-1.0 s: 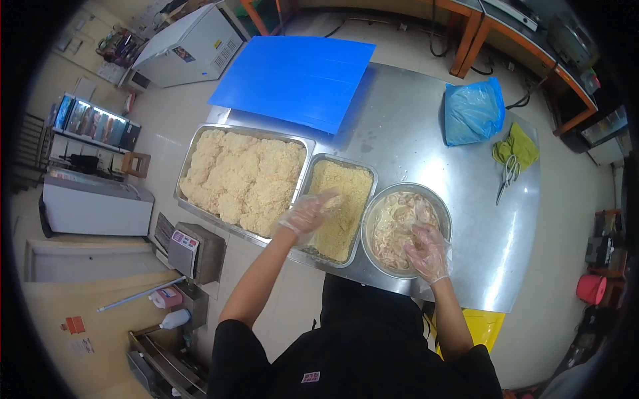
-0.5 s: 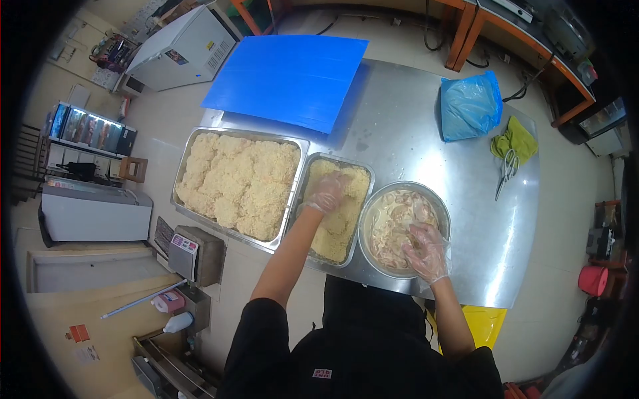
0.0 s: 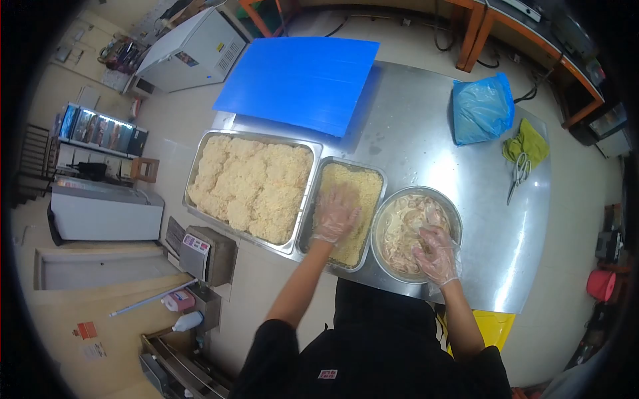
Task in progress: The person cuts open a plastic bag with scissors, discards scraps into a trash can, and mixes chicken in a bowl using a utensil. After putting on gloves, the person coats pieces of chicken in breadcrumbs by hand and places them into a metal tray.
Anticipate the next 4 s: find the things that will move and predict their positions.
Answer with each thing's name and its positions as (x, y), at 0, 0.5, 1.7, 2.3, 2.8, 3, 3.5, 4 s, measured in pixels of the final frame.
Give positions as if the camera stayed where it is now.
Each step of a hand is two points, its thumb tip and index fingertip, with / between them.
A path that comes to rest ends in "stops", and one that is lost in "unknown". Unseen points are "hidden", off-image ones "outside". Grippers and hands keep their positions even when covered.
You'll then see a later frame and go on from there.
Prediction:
breaded chicken piece: (336, 211) (327, 219) (253, 153) (264, 154) stops
clump of raw battered chicken: (412, 232) (412, 232) (412, 232) (412, 232) (412, 232) (412, 232) (414, 233) (397, 233)
left hand: (358, 207)/(354, 187) (339, 217)/(325, 206) (267, 145)/(256, 139) (310, 172)/(293, 153) (391, 291)/(386, 286) (388, 290)/(386, 288) (326, 242)/(328, 243) (325, 241)/(328, 244)
right hand: (416, 250)/(422, 231) (418, 250)/(422, 232) (418, 255)/(422, 237) (412, 241)/(429, 216) (406, 226)/(432, 203) (418, 220)/(421, 208) (417, 228)/(421, 223) (411, 230)/(419, 216)

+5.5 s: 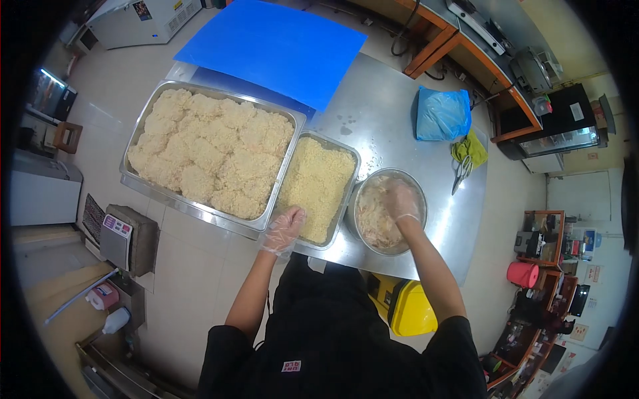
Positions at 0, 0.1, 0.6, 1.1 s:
left hand: (302, 213)/(303, 217) (307, 212)/(306, 214) (337, 190)/(340, 170) (336, 209)/(334, 183)
right hand: (384, 193)/(389, 188) (395, 194)/(399, 189) (366, 222)/(369, 218) (404, 214)/(409, 210)

